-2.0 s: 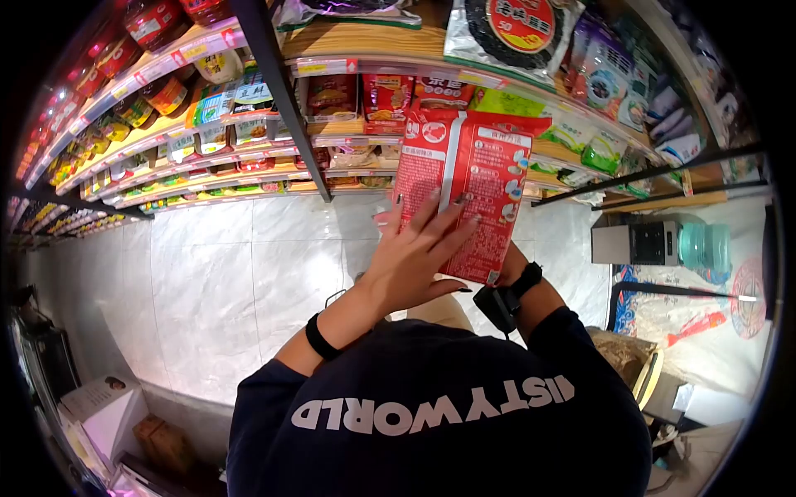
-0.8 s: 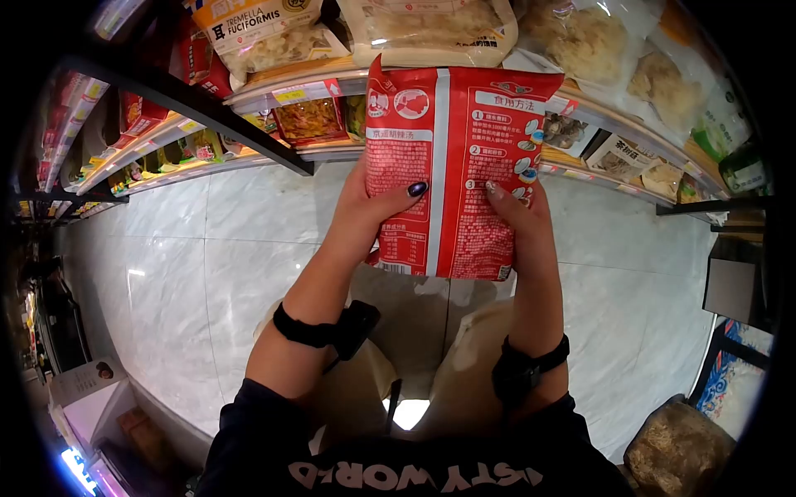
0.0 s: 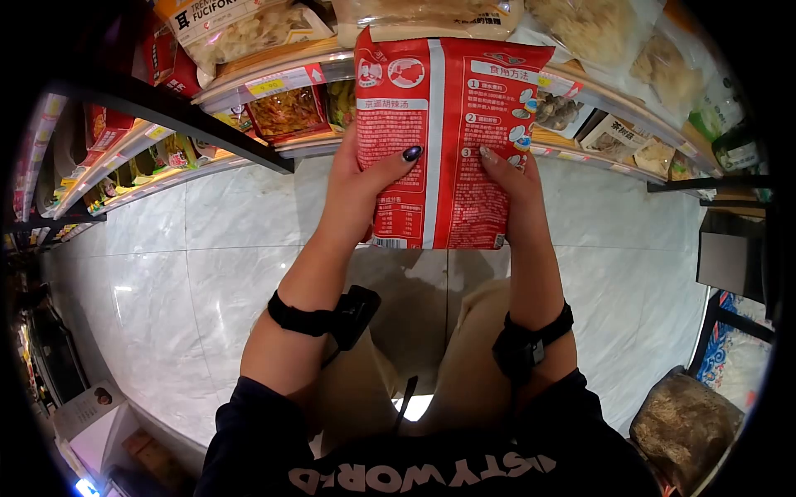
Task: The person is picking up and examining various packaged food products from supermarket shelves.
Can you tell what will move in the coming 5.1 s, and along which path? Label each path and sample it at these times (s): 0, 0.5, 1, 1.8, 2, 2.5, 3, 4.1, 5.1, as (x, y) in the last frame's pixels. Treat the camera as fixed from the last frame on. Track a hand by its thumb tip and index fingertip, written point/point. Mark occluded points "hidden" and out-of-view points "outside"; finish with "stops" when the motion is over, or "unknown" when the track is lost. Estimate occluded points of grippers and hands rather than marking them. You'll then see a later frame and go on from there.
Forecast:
red soup mix packet: (444, 143) (438, 139) (441, 143) (443, 150) (440, 152) (438, 155) (434, 158) (432, 162) (413, 148)
left hand: (411, 156)/(395, 116) (407, 154)/(388, 112) (408, 157)/(390, 116) (407, 165)/(388, 121) (404, 168)/(384, 122) (400, 173)/(378, 118) (395, 177)/(374, 120) unknown

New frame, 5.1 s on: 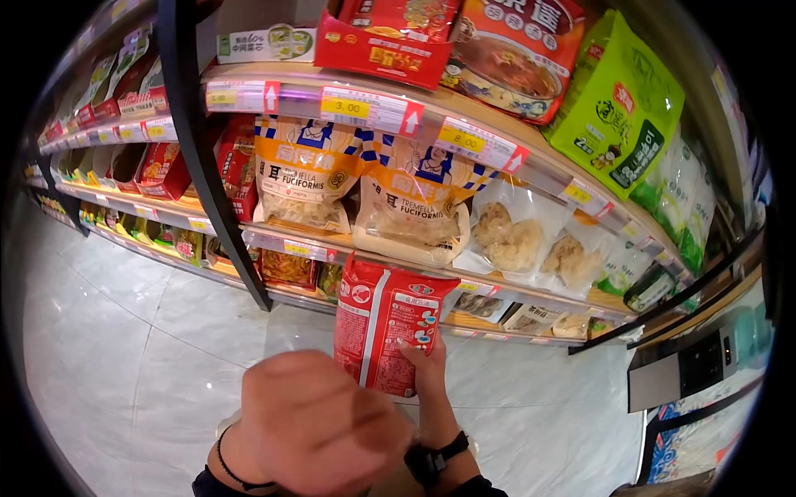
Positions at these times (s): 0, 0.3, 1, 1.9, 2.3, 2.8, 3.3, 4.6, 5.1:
red soup mix packet: (387, 326) (388, 329) (385, 327) (393, 322) (402, 326) (399, 332) stops
left hand: (389, 425)/(391, 424) outside outside (333, 492)/(328, 475) (368, 325)/(365, 301) (371, 325)/(372, 310) (373, 326)/(375, 312) unknown
right hand: (400, 342)/(412, 320) (400, 345)/(412, 325) (403, 341)/(414, 322) (411, 339)/(422, 319) (422, 338)/(426, 322) (423, 341)/(425, 326) stops

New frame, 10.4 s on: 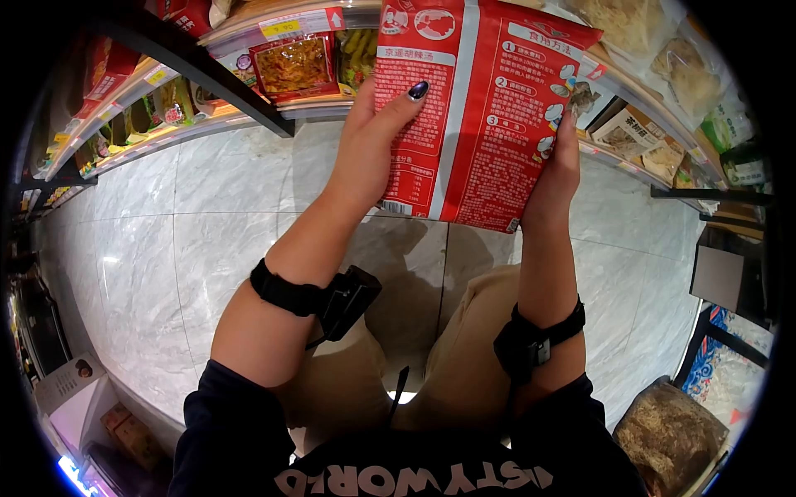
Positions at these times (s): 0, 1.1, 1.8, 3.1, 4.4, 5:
red soup mix packet: (470, 111) (477, 137) outside hidden hidden hidden
left hand: (417, 91)/(419, 77) (456, 144)/(428, 116) outside unknown
right hand: (571, 109)/(530, 92) (502, 225)/(499, 182) (621, 124)/(584, 75) (709, 416)/(707, 413) (707, 439)/(710, 428) (697, 458)/(726, 393)

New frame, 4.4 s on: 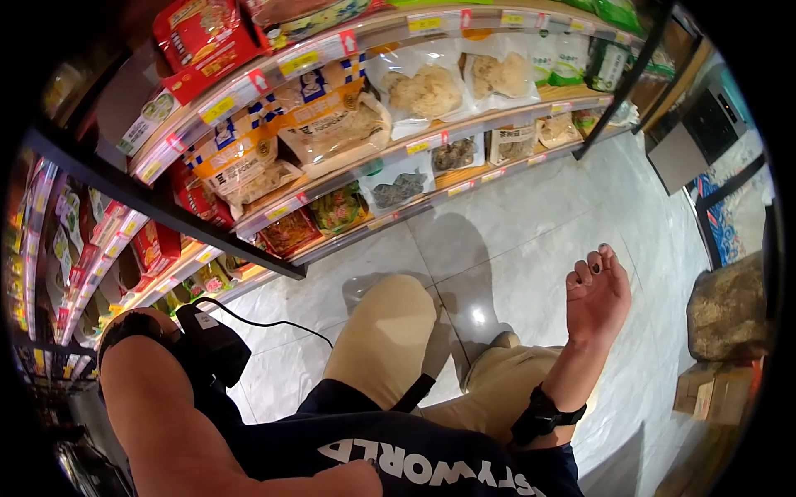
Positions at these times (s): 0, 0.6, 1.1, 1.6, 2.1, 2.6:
left hand: outside (584, 294)/(598, 250) (617, 340)/(653, 302) (598, 287)/(619, 246) (389, 324)/(403, 302) (385, 321)/(403, 308)
right hand: (615, 257)/(605, 250) (631, 273)/(596, 226) (639, 269)/(612, 217) (676, 327)/(669, 266) (642, 267)/(612, 217) (540, 216)/(491, 188)

